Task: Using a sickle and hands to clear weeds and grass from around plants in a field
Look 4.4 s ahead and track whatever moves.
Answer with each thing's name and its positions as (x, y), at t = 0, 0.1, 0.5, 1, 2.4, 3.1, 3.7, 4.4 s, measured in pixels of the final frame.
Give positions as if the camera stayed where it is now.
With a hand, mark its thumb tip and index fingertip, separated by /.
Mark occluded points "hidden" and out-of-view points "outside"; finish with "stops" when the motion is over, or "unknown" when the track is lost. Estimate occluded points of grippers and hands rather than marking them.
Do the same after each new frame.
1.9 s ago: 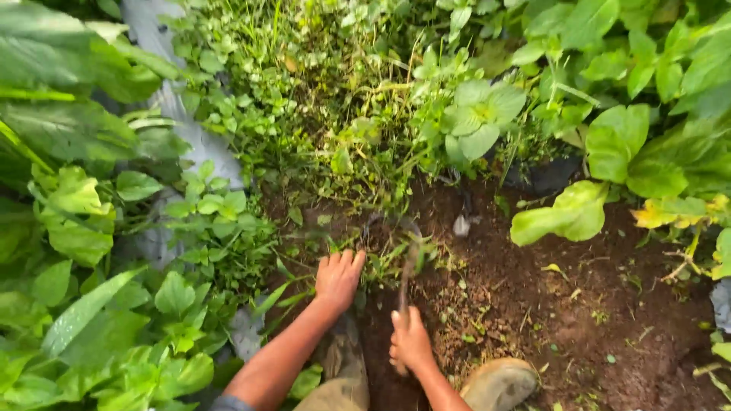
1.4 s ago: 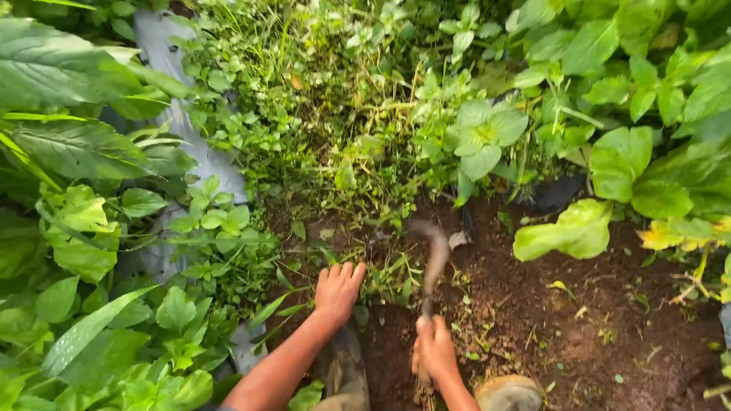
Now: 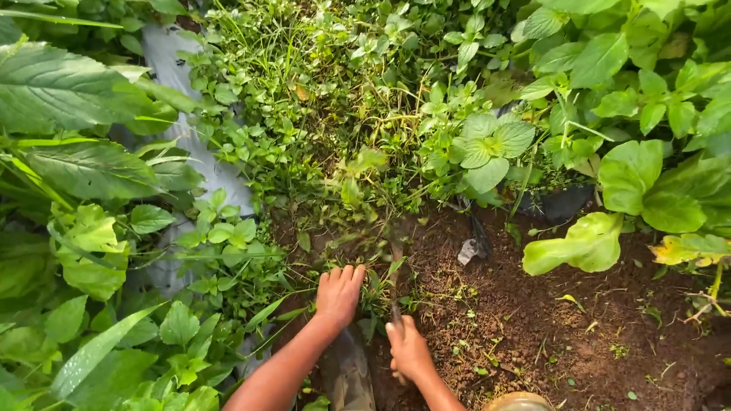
curved sickle: (396, 274) (406, 272) (431, 260) (434, 246) (405, 265) (442, 271) (400, 268) (370, 297)
bunch of cut weeds and grass: (363, 280) (364, 280) (364, 278) (362, 277) (354, 278) (354, 285) (342, 288) (342, 288)
left hand: (340, 298)/(361, 267) (340, 298)/(359, 268) (335, 295)/(358, 264) (339, 292)/(356, 262) (335, 281)/(354, 251) (343, 288)/(354, 269) (329, 308)/(337, 288) (332, 310)/(336, 285)
right hand: (389, 324)/(392, 328) (399, 321)/(400, 323) (417, 309)/(412, 316) (412, 285)/(410, 290) (393, 316)/(392, 323) (422, 319)/(414, 326) (399, 317)/(398, 319) (378, 349)/(381, 354)

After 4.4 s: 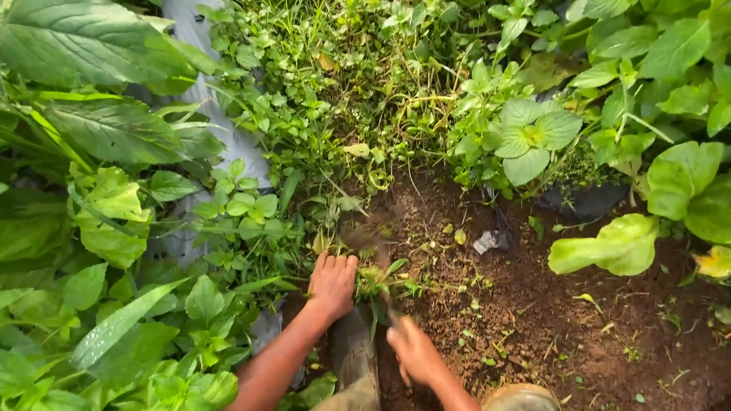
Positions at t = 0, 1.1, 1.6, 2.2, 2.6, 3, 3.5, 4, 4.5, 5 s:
curved sickle: (384, 280) (411, 242) (401, 242) (380, 242) (371, 253) (364, 242) (372, 233) (399, 225) (367, 236) (404, 230)
bunch of cut weeds and grass: (356, 268) (334, 269) (335, 274) stops
left hand: (345, 290)/(351, 266) (325, 293)/(323, 260) (323, 297)/(324, 270) (322, 300)/(321, 268) (321, 302)/(320, 270) (319, 308)/(316, 277) (317, 309)/(315, 269) (329, 307)/(316, 268) stops
right hand: (390, 332)/(391, 336) (402, 291)/(400, 299) (388, 278)/(386, 282) (381, 288)/(379, 287) (386, 307)/(385, 304) (372, 289)/(368, 294) (375, 279)/(375, 281) (388, 270)/(384, 271) (363, 284)/(364, 294) (389, 277)/(387, 279)

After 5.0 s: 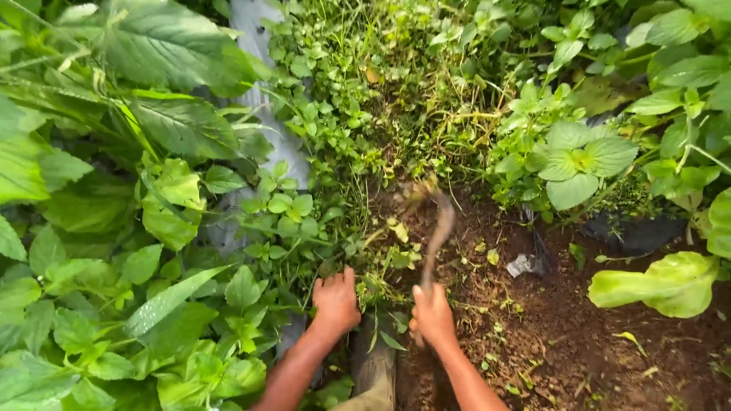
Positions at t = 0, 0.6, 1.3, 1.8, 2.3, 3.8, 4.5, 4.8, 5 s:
curved sickle: (436, 242) (418, 313) (411, 233) (479, 367) (506, 348) (502, 301) (517, 310) (444, 401) (501, 388)
bunch of cut weeds and grass: (360, 281) (383, 277) (379, 269) (411, 293) (417, 308) (410, 300) (410, 298) (418, 322) (424, 328)
left hand: (348, 311)/(347, 273) (369, 284)/(389, 257) (369, 298)/(378, 272) (411, 321)/(426, 311) (406, 333)/(428, 318) (393, 334)/(423, 313) (393, 330)/(417, 308) (406, 350)/(432, 339) (415, 358)/(446, 346)
right hand: (416, 288)/(415, 290) (425, 367)/(427, 370) (414, 288)/(422, 283) outside (461, 392)/(455, 395) (463, 353)/(465, 341) (479, 353)/(481, 346) outside outside

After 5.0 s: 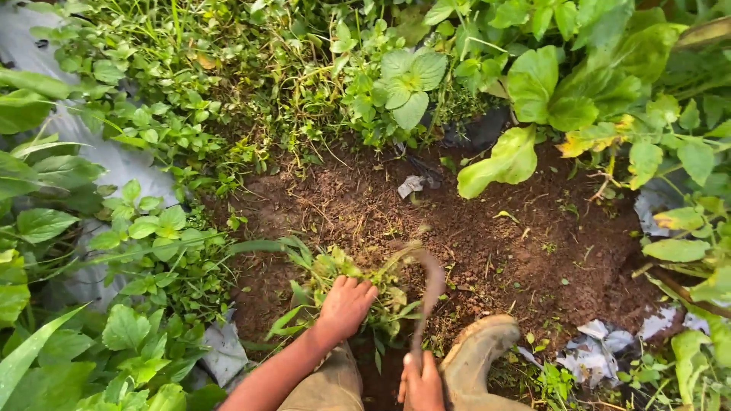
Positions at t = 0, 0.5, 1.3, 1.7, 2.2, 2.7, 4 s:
curved sickle: (429, 303) (450, 275) (453, 281) (428, 281) (422, 351) (587, 386) outside
bunch of cut weeds and grass: (349, 285) (337, 281) (342, 280) (341, 287) (358, 297) (475, 300) hidden
left hand: (351, 314)/(374, 291) (334, 311)/(356, 281) (334, 308)/(355, 283) (331, 313)/(359, 279) (367, 327)/(392, 288) (484, 332)/(520, 292) outside
right hand: (408, 353)/(409, 370) (413, 312)/(411, 320) (418, 323)/(419, 334) (402, 328)/(402, 328) (433, 379)/(434, 379) outside outside

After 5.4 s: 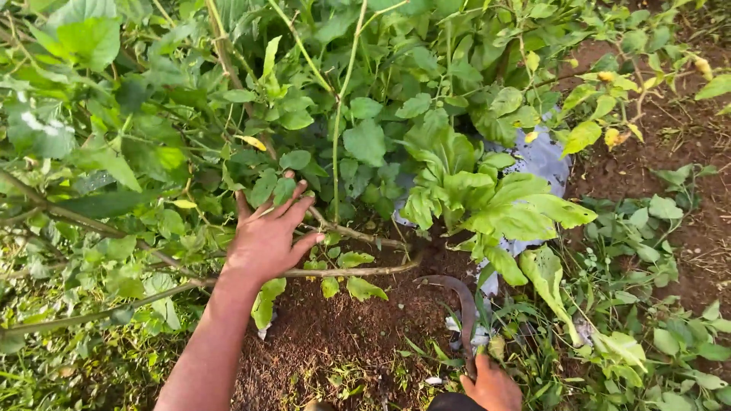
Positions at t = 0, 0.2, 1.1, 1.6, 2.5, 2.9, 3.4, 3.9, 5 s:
curved sickle: (468, 316) (472, 307) hidden hidden hidden hidden (418, 213) hidden hidden
branching woody plant: (314, 215) (312, 212) (310, 201) (308, 198) (306, 194) (302, 186) (303, 191) stops
tall leafy weed clump: (371, 148) (371, 148) (371, 148) (371, 148) (371, 148) (371, 148) (371, 148) (355, 112) (358, 91)
left hand: (323, 236)/(313, 195) (327, 233)/(309, 191) (322, 211)/(298, 184) (321, 212)/(296, 184) (318, 209)/(293, 179) (317, 204)/(297, 165) (320, 206)/(302, 172) stops
right hand: (458, 376)/(476, 372) (466, 363)/(480, 370) (378, 212)/(386, 207) (404, 210)/(409, 195) (421, 177)/(417, 183) (405, 105)/(403, 108) (393, 117)/(396, 107) (351, 152)/(351, 143) (371, 135)/(367, 152)

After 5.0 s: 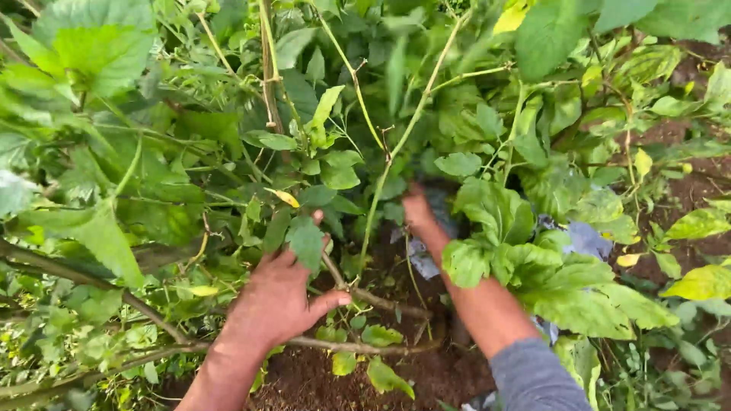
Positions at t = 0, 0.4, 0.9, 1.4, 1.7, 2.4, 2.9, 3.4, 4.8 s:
branching woody plant: (329, 263) (330, 259) (328, 260) (325, 255) (325, 255) (326, 256) (326, 254) (330, 257) (348, 297)
tall leafy weed clump: (405, 148) (424, 181) (433, 186) (400, 126) (400, 130) (396, 129) (433, 83) (441, 107) (517, 368)
left hand: (350, 292)/(323, 232) (353, 292)/(326, 234) (354, 296)/(316, 246) (352, 289)/(324, 231) (352, 291)/(325, 232) (353, 293)/(326, 233) (353, 294)/(326, 231) (353, 293)/(326, 238) (385, 323)/(343, 266)
right hand: (400, 180)/(393, 198) (412, 193)/(407, 209) (430, 187)/(426, 203) (366, 201)/(367, 180) (357, 184)/(359, 181) (368, 166)/(385, 173) (441, 153)/(427, 175) (421, 148)/(413, 156) (503, 378)/(534, 406)

